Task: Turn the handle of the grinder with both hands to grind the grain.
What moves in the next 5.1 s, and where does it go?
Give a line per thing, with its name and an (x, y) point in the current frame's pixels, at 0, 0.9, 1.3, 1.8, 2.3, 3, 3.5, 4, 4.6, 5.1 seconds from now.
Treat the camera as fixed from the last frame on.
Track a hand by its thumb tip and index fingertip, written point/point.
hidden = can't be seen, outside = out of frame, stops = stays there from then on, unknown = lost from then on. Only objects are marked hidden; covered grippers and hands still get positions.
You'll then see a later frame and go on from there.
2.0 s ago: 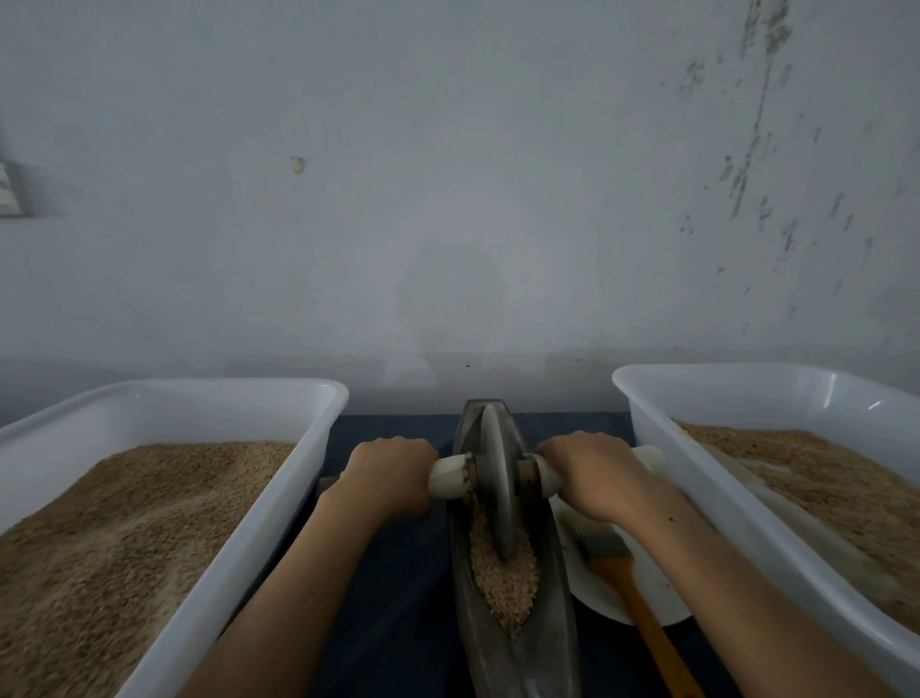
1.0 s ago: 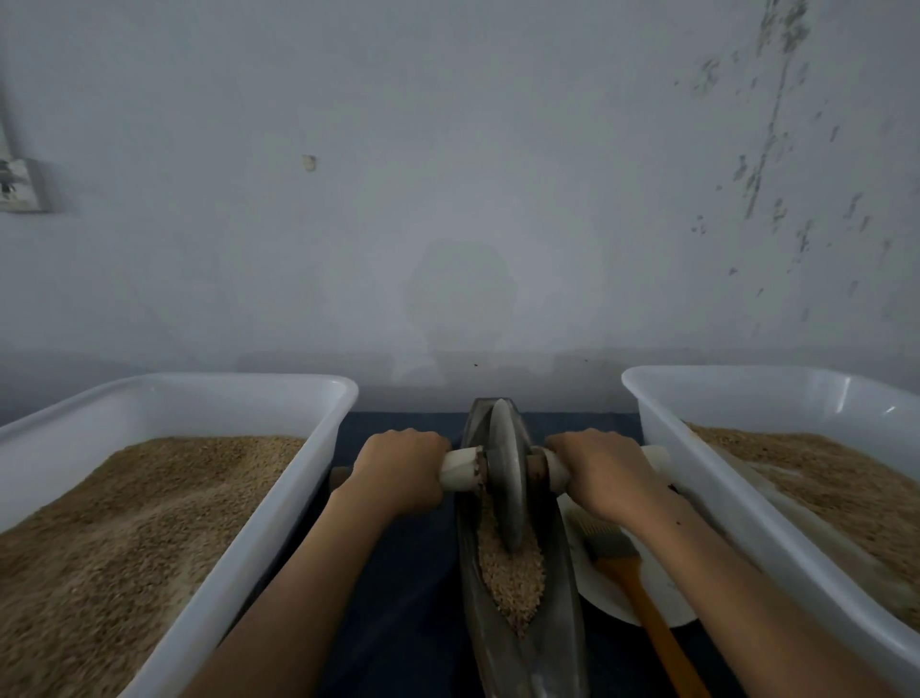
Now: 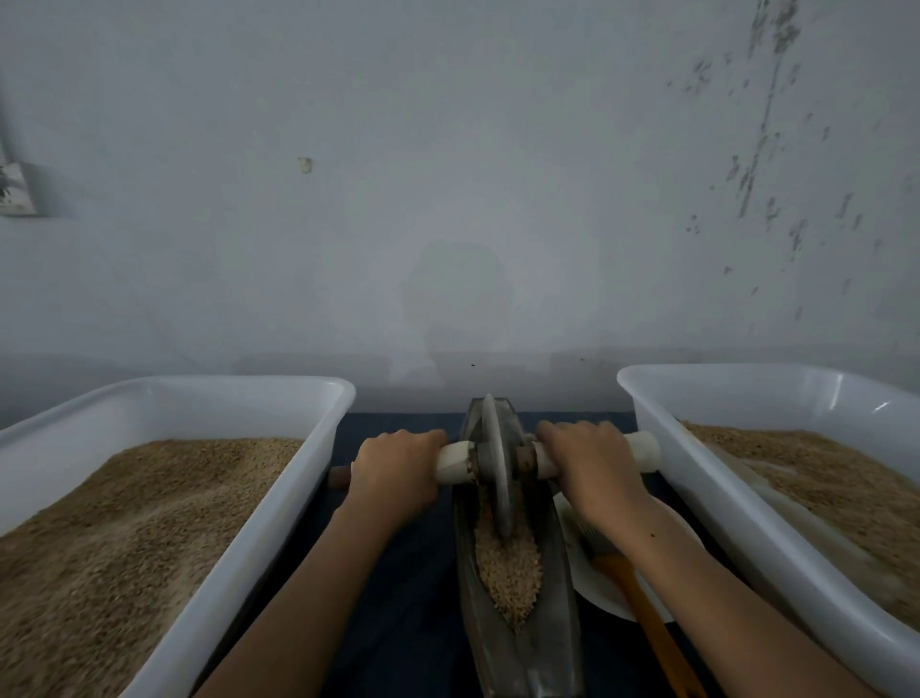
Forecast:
metal grinding wheel with axle handles: (496, 461) (498, 461) (501, 477) (498, 461) (504, 482) (502, 475) (499, 461) (503, 482) (501, 467) (503, 470)
left hand: (442, 463)/(444, 442) (436, 462)/(438, 444) (432, 494)/(444, 464) (435, 462)/(437, 444) (432, 504)/(438, 471) (433, 495)/(439, 465) (438, 465)/(440, 447) (435, 504)/(438, 473) (437, 478)/(439, 453) (437, 478)/(441, 454)
right hand: (543, 460)/(537, 445) (545, 460)/(538, 445) (565, 487)/(554, 479) (550, 461)/(541, 446) (570, 497)/(555, 488) (561, 478)/(545, 471) (546, 459)/(538, 449) (566, 489)/(554, 488) (552, 468)/(546, 463) (558, 471)/(545, 469)

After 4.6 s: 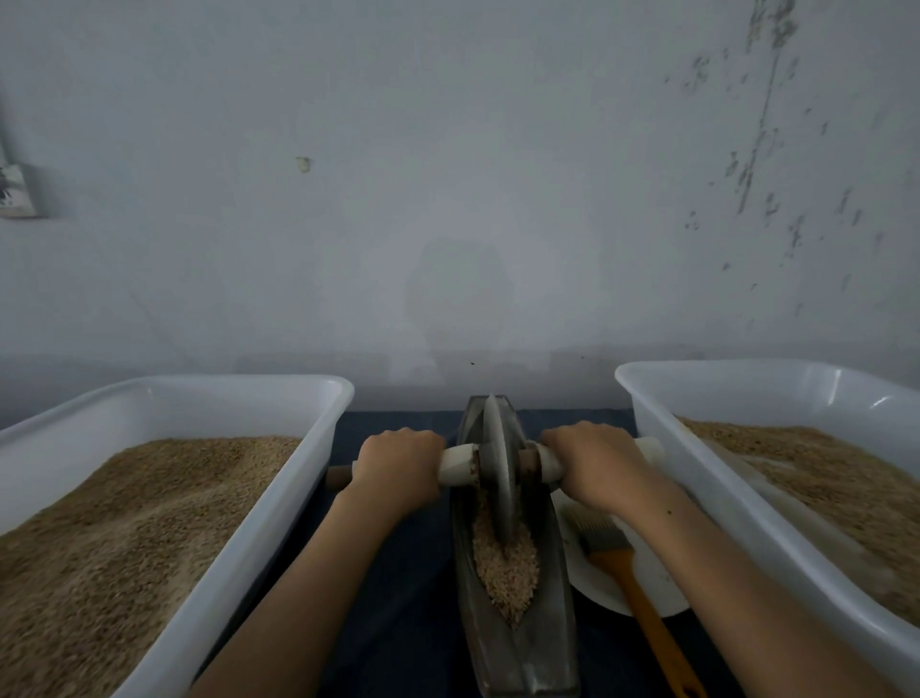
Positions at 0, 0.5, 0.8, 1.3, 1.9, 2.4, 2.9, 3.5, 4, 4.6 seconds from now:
left hand: (435, 475)/(438, 450) (435, 475)/(439, 451) (436, 462)/(438, 442) (436, 485)/(440, 455) (434, 498)/(437, 462) (440, 461)/(440, 440) (434, 504)/(440, 476) (437, 464)/(439, 443) (440, 470)/(442, 445) (432, 502)/(439, 467)
right hand: (550, 465)/(543, 459) (556, 467)/(543, 466) (549, 457)/(540, 451) (557, 470)/(543, 465) (564, 478)/(551, 475) (545, 458)/(539, 448) (565, 481)/(549, 480) (549, 461)/(541, 452) (553, 461)/(540, 455) (565, 486)/(555, 479)

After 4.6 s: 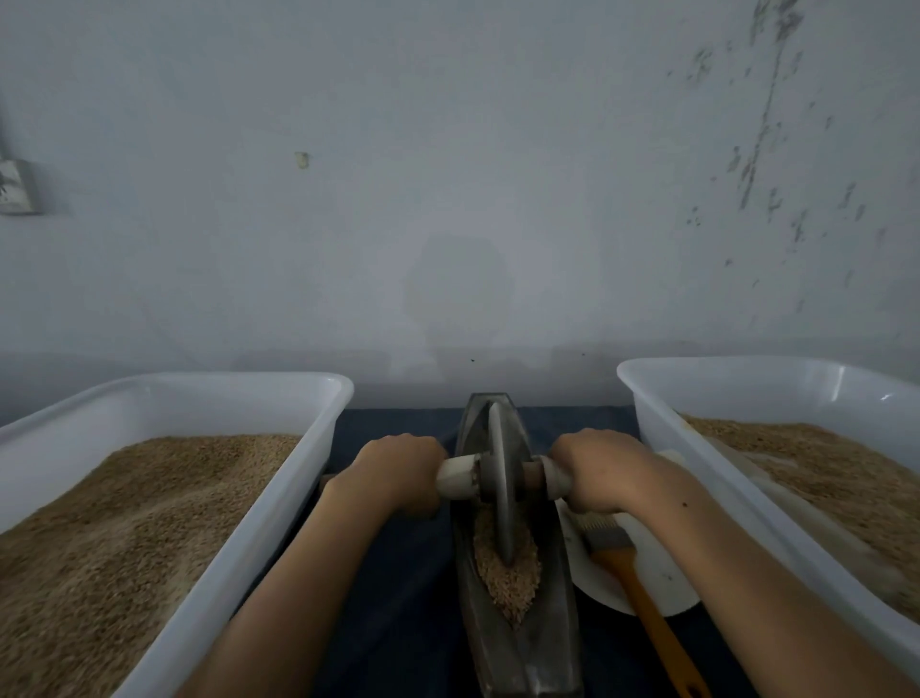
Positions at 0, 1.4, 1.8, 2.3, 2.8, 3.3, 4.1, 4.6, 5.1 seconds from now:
metal grinding wheel with axle handles: (500, 476) (497, 456) (503, 475) (501, 454) (504, 472) (502, 467) (500, 463) (502, 463) (501, 472)
left hand: (433, 501)/(439, 465) (444, 455)/(442, 436) (436, 501)/(440, 468) (440, 450)/(436, 437) (437, 491)/(440, 460) (439, 477)/(443, 452) (441, 473)/(442, 450) (437, 467)/(439, 449) (433, 492)/(439, 458)
right hand: (567, 484)/(556, 477) (550, 455)/(539, 442) (565, 493)/(559, 483) (548, 455)/(543, 443) (564, 487)/(559, 481) (558, 477)/(552, 468) (556, 470)/(547, 458) (556, 469)/(546, 460) (563, 486)/(553, 473)

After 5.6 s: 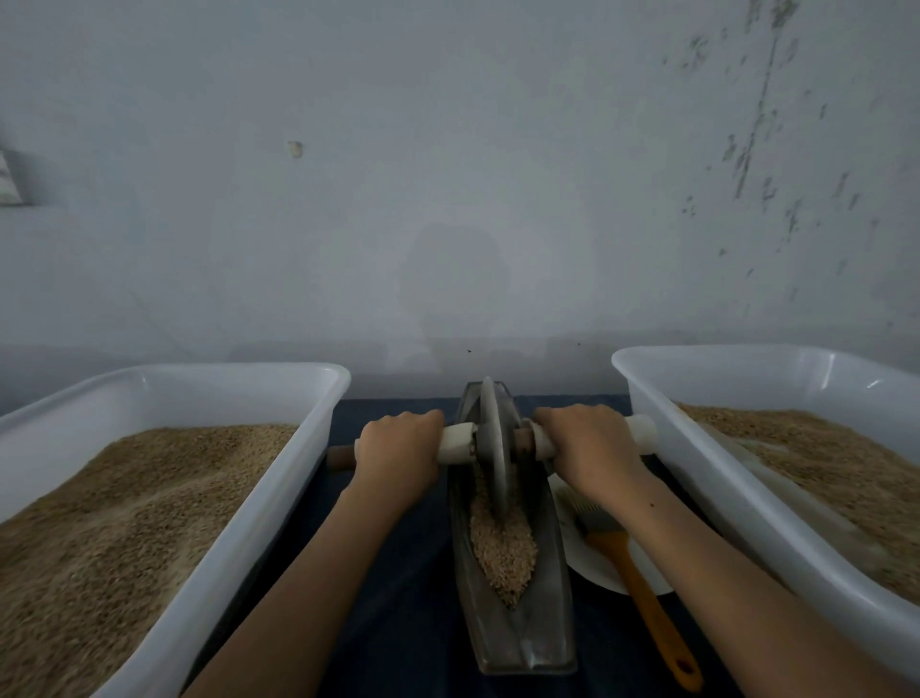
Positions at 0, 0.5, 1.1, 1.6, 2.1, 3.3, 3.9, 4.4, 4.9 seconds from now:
metal grinding wheel with axle handles: (493, 443) (497, 461) (494, 451) (495, 448) (499, 461) (494, 448) (498, 462) (496, 447) (499, 449)
left hand: (436, 444)/(434, 426) (433, 485)/(439, 453) (433, 462)/(437, 438) (439, 457)/(435, 433) (435, 482)/(439, 449) (436, 455)/(437, 434) (432, 486)/(434, 455) (434, 453)/(434, 432) (435, 453)/(435, 432)
right hand: (538, 438)/(534, 434) (559, 469)/(552, 466) (552, 451)/(543, 445) (547, 448)/(543, 443) (562, 479)/(557, 470) (547, 447)/(537, 438) (561, 471)/(557, 466) (548, 453)/(542, 444) (551, 453)/(542, 450)

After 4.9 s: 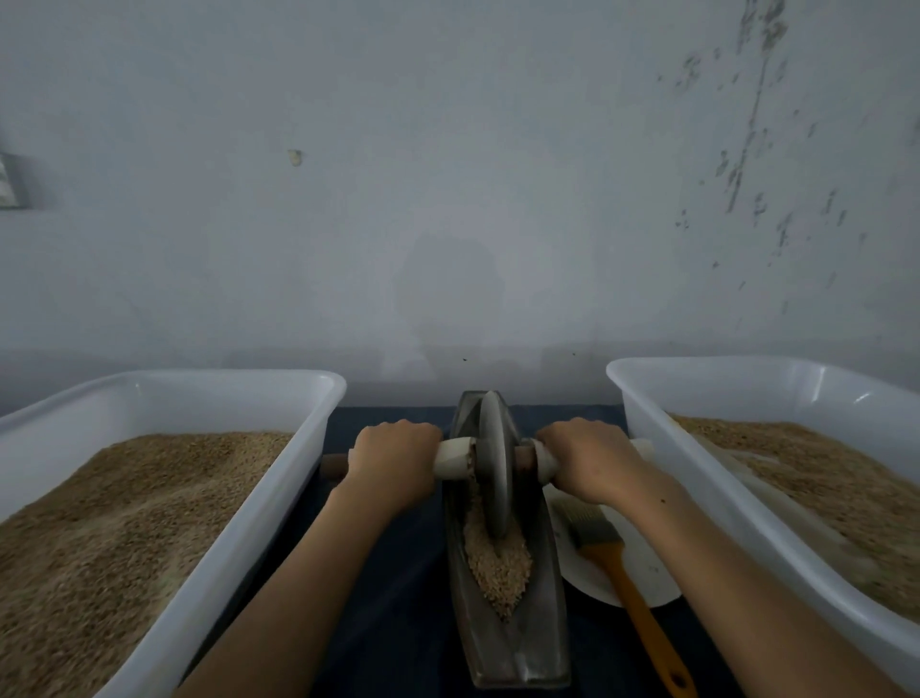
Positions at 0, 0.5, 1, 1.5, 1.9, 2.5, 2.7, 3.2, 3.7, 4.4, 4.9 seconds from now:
left hand: (430, 462)/(430, 441) (426, 481)/(430, 453) (431, 452)/(430, 432) (427, 494)/(431, 464) (431, 455)/(431, 437) (428, 476)/(432, 450) (430, 454)/(428, 437) (426, 491)/(432, 457) (430, 450)/(431, 432) (428, 454)/(430, 440) (426, 490)/(432, 458)
right hand: (546, 464)/(537, 461) (557, 486)/(550, 475) (537, 452)/(534, 440) (558, 491)/(554, 479) (534, 452)/(534, 442) (555, 472)/(550, 470) (536, 451)/(534, 442) (558, 492)/(555, 478) (543, 451)/(538, 444) (543, 459)/(537, 446) (559, 502)/(552, 482)

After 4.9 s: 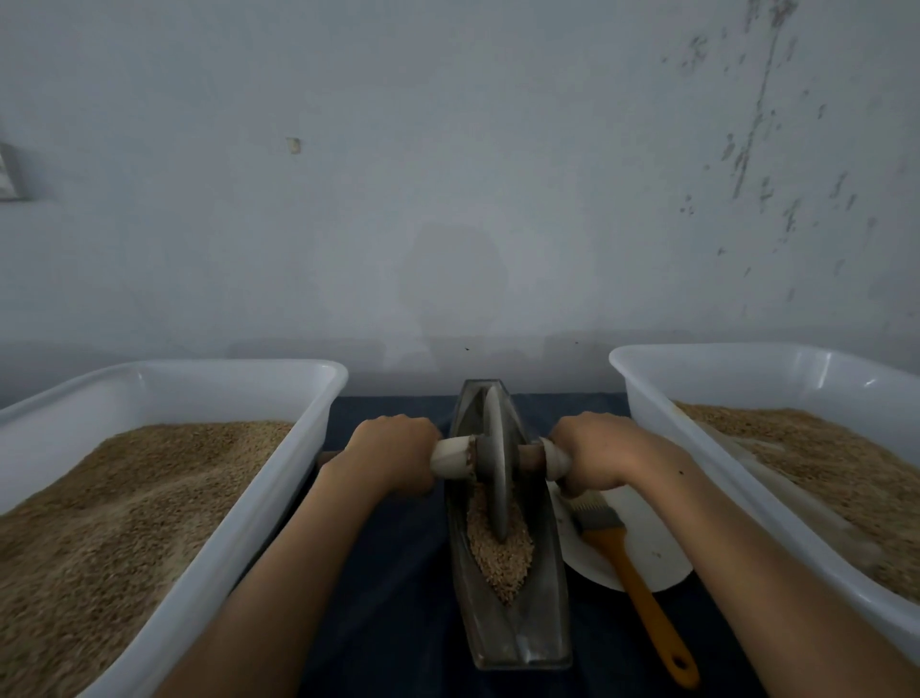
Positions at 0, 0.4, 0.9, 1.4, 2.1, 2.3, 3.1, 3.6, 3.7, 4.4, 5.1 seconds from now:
metal grinding wheel with axle handles: (496, 458) (490, 441) (495, 457) (491, 441) (493, 442) (489, 440) (489, 438) (496, 455) (496, 451) (494, 458) (494, 445)
left hand: (428, 477)/(434, 446) (432, 443)/(432, 425) (426, 480)/(436, 448) (432, 438)/(434, 424) (431, 446)/(433, 429) (431, 440)/(431, 424) (434, 437)/(432, 422) (427, 478)/(435, 448) (429, 466)/(435, 440) (427, 480)/(435, 446) (431, 455)/(433, 433)
right hand: (561, 488)/(554, 469) (543, 443)/(539, 431) (560, 482)/(556, 467) (540, 444)/(537, 433) (540, 446)/(539, 435) (538, 437)/(539, 431) (535, 438)/(535, 425) (560, 472)/(554, 464) (559, 461)/(551, 456) (562, 471)/(555, 461) (552, 448)/(542, 439)

